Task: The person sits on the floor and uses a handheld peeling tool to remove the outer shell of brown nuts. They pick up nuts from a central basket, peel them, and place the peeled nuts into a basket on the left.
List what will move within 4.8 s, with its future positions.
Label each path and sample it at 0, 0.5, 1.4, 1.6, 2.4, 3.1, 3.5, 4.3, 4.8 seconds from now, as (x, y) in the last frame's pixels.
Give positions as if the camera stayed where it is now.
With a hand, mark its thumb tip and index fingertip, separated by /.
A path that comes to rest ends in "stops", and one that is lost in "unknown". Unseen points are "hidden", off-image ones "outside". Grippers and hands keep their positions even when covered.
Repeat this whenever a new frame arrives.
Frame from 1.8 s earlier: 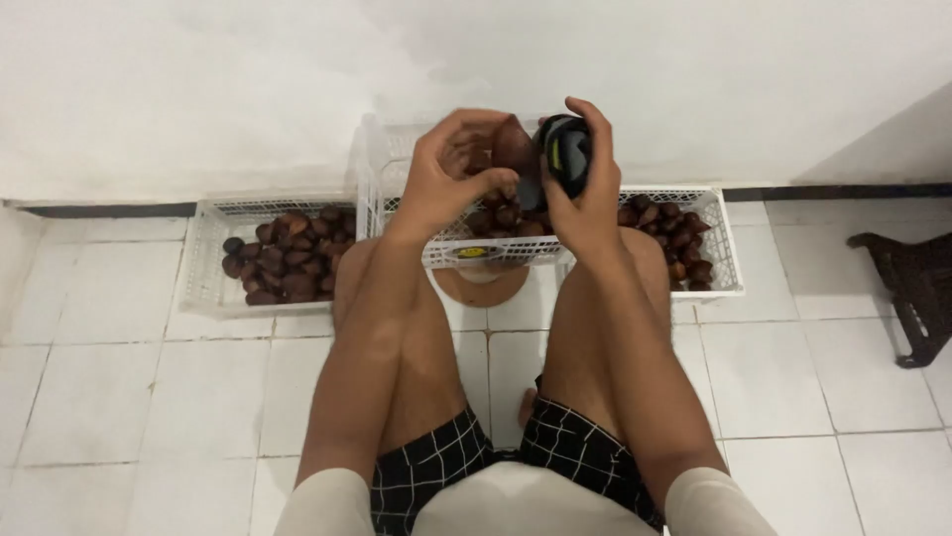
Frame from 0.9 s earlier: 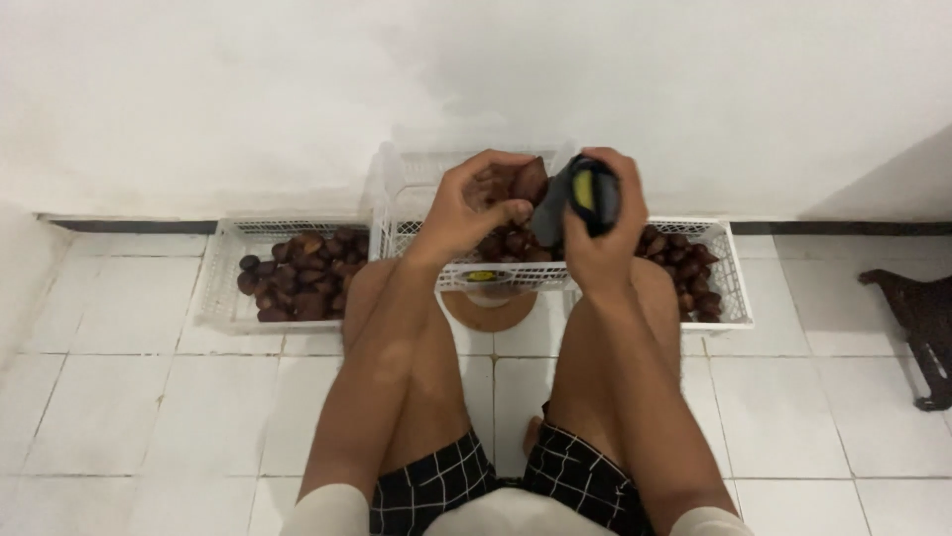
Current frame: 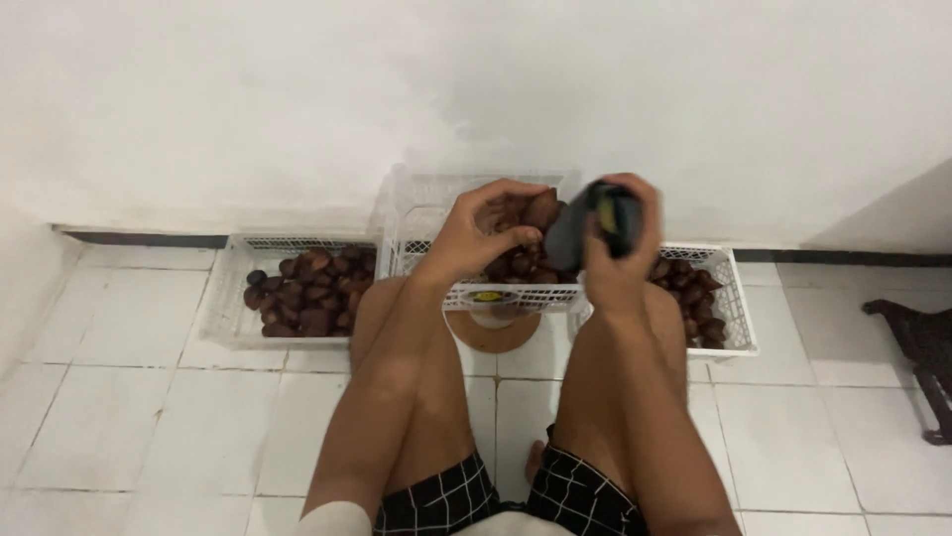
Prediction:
black and yellow handheld tool with grey pad: (604, 223) (593, 212) (588, 217) (584, 216) (601, 217) (585, 215) (578, 216) (579, 216) (549, 241)
brown teardrop-shaped fruit: (540, 210) (543, 213) (541, 208) (540, 211) (535, 213) (524, 212) (527, 217) (521, 222) (517, 237)
left hand: (547, 237)/(547, 191) (548, 237)/(552, 193) (546, 232)/(540, 186) (547, 234)/(539, 188) (543, 235)/(537, 194) (542, 227)/(533, 193) (540, 240)/(537, 201) (522, 239)/(516, 183) (517, 254)/(517, 202)
right hand: (593, 220)/(606, 183) (578, 209)/(587, 174) (574, 228)/(587, 182) (570, 225)/(582, 181) (590, 210)/(604, 176) (580, 220)/(586, 176) (572, 223)/(574, 179) (566, 208)/(578, 186) (554, 251)/(540, 211)

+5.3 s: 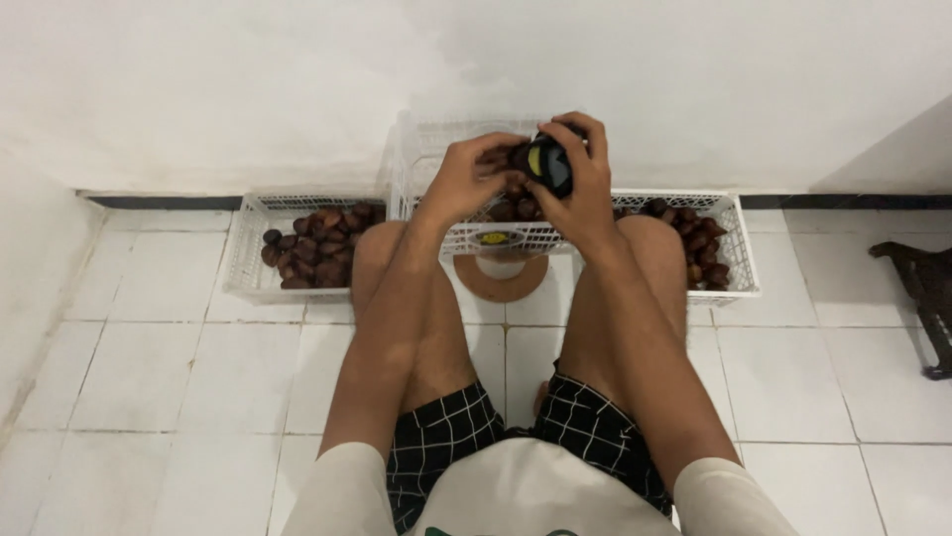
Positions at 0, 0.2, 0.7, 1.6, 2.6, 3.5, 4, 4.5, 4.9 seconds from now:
black and yellow handheld tool with grey pad: (547, 162) (553, 154) (561, 140) (546, 158) (432, 175) (462, 189) (463, 191) (470, 193) (535, 149)
brown teardrop-shaped fruit: (519, 156) (522, 153) (529, 152) (496, 166) (354, 202) (350, 272) hidden hidden hidden
left hand: (527, 177)/(527, 138) (532, 172)/(532, 133) (539, 173)/(541, 137) (504, 183)/(495, 149) (361, 214)/(345, 195) (336, 265)/(346, 266) (306, 245)/(316, 245) (360, 185)/(377, 170) (475, 159)/(471, 157)
right hand: (527, 170)/(540, 123) (537, 166)/(550, 114) (558, 159)/(564, 105) (549, 172)/(545, 122) (433, 149)/(433, 145) (462, 198)/(459, 167) (463, 201)/(461, 166) (472, 203)/(470, 165) (524, 149)/(537, 132)

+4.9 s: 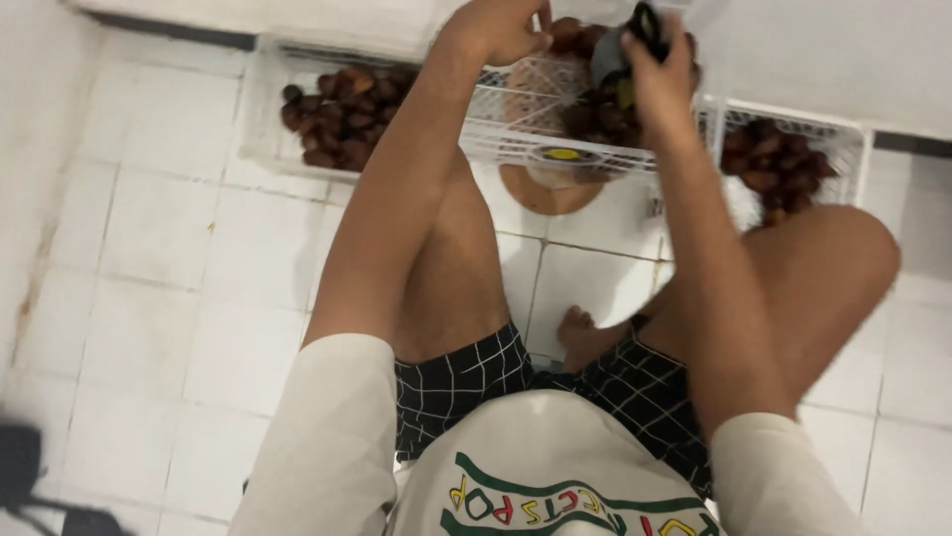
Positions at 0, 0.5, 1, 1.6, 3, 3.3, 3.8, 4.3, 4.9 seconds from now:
black and yellow handheld tool with grey pad: (640, 37) (840, 57) (818, 35) (651, 86) (706, 16) outside outside (569, 97) outside
brown teardrop-shaped fruit: (624, 68) (628, 70) outside outside outside outside outside outside outside
left hand: (552, 39)/(546, 34) (588, 140)/(582, 114) outside outside outside outside outside outside outside
right hand: (625, 36)/(649, 10) (849, 33)/(887, 13) (806, 29)/outside (676, 24)/(697, 14) (694, 20)/outside (686, 16)/outside outside (557, 64)/(558, 67) (683, 5)/outside

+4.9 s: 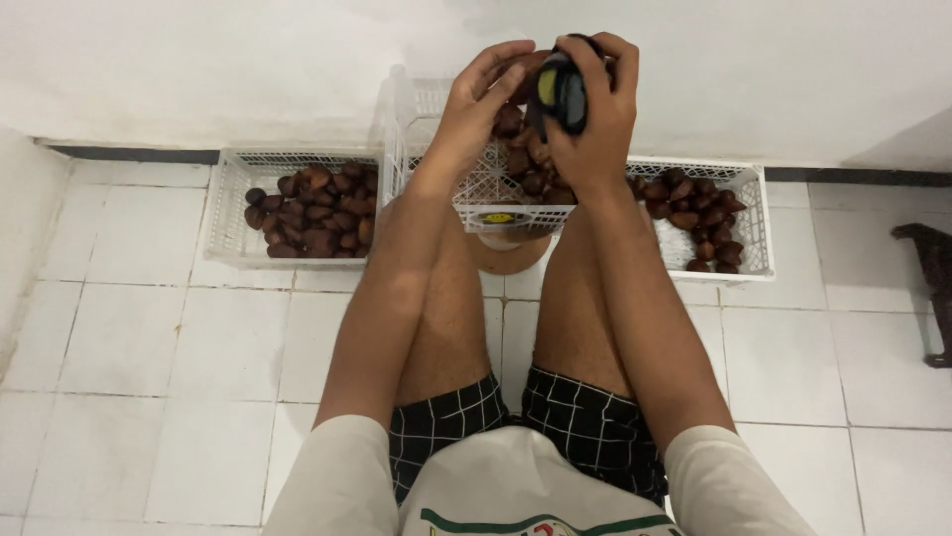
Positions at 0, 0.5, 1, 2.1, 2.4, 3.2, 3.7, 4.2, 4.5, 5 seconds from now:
black and yellow handheld tool with grey pad: (559, 89) (604, 70) (573, 99) (590, 76) (611, 73) (591, 83) (604, 76) (608, 82) (583, 87) (579, 88)
brown teardrop-shaped fruit: (525, 74) (523, 69) (530, 89) (537, 102) (539, 100) (534, 95) (534, 89) (537, 95) (535, 104) (531, 104)
left hand: (525, 71)/(536, 50) (538, 98)/(520, 52) (537, 111)/(540, 64) (544, 123)/(549, 79) (545, 123)/(547, 76) (548, 114)/(540, 75) (547, 112)/(545, 56) (551, 112)/(546, 69) (543, 121)/(552, 79) (540, 124)/(547, 83)
right hand: (554, 99)/(562, 45) (597, 82)/(607, 29) (571, 97)/(579, 45) (583, 82)/(595, 37) (599, 69)/(615, 34) (582, 89)/(598, 41) (590, 72)/(606, 42) (597, 71)/(611, 45) (578, 84)/(590, 43) (567, 86)/(578, 47)

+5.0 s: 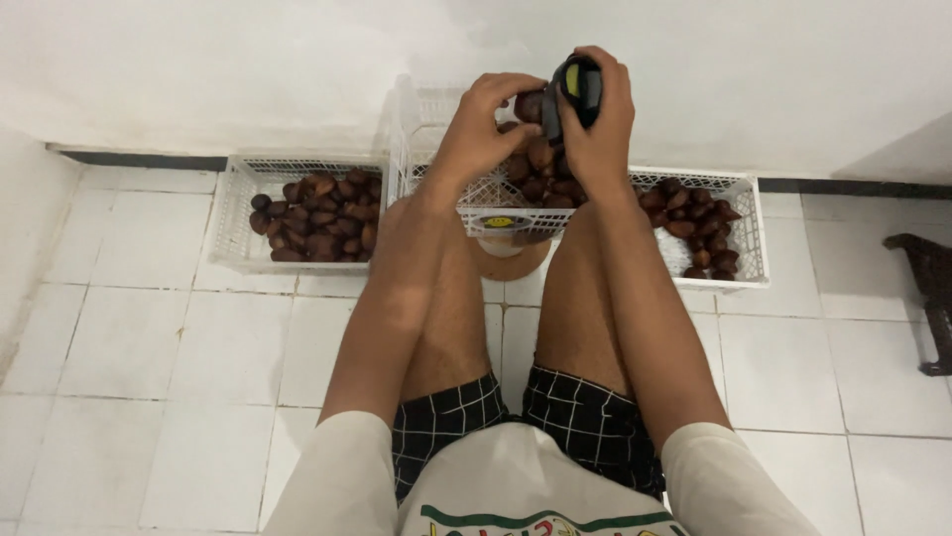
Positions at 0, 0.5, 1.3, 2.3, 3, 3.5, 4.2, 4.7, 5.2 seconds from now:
black and yellow handheld tool with grey pad: (577, 89) (556, 116) (613, 102) (611, 98) (555, 144) (560, 125) (597, 104) (587, 120) (547, 130)
brown teardrop-shaped fruit: (531, 106) (517, 121) (535, 155) (538, 130) (509, 136) (509, 134) (532, 126) (526, 133) (506, 132)
left hand: (539, 125)/(547, 86) (523, 137)/(541, 101) (536, 169)/(534, 131) (545, 144)/(547, 112) (518, 154)/(528, 112) (521, 156)/(523, 116) (536, 147)/(524, 116) (526, 138)/(520, 125) (505, 120)/(514, 102)
right hand: (565, 88)/(576, 51) (556, 113)/(556, 66) (600, 100)/(608, 77) (597, 95)/(625, 67) (562, 155)/(560, 93) (566, 125)/(571, 76) (593, 118)/(600, 65) (581, 131)/(586, 76) (525, 139)/(552, 80)

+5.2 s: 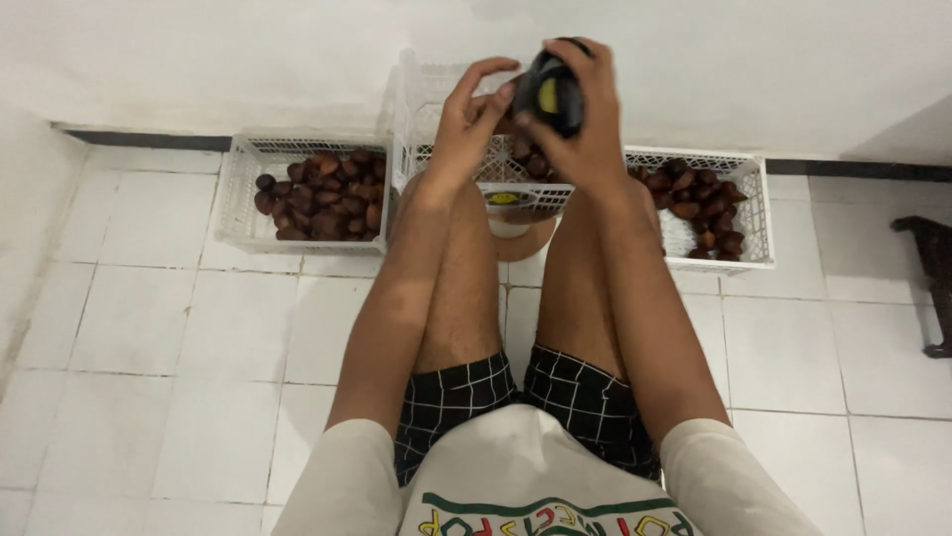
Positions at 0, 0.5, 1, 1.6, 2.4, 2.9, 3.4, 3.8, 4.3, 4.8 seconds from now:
black and yellow handheld tool with grey pad: (552, 95) (599, 74) (565, 85) (556, 103) (557, 110) (561, 103) (572, 90) stops
brown teardrop-shaped fruit: (510, 101) (503, 76) (509, 86) (511, 108) (519, 104) (521, 109) (521, 105) (520, 97) stops
left hand: (510, 88)/(519, 71) (486, 78)/(503, 64) (487, 81)/(513, 72) (504, 92)/(532, 97) (526, 120)/(535, 89) (536, 122)/(539, 94) (531, 115)/(533, 86) (525, 106)/(527, 78) stops
right hand: (530, 105)/(557, 44) (584, 83)/(600, 28) (565, 113)/(563, 41) (517, 120)/(541, 56) (553, 105)/(547, 63) (564, 111)/(556, 55) (567, 96)/(568, 48) stops

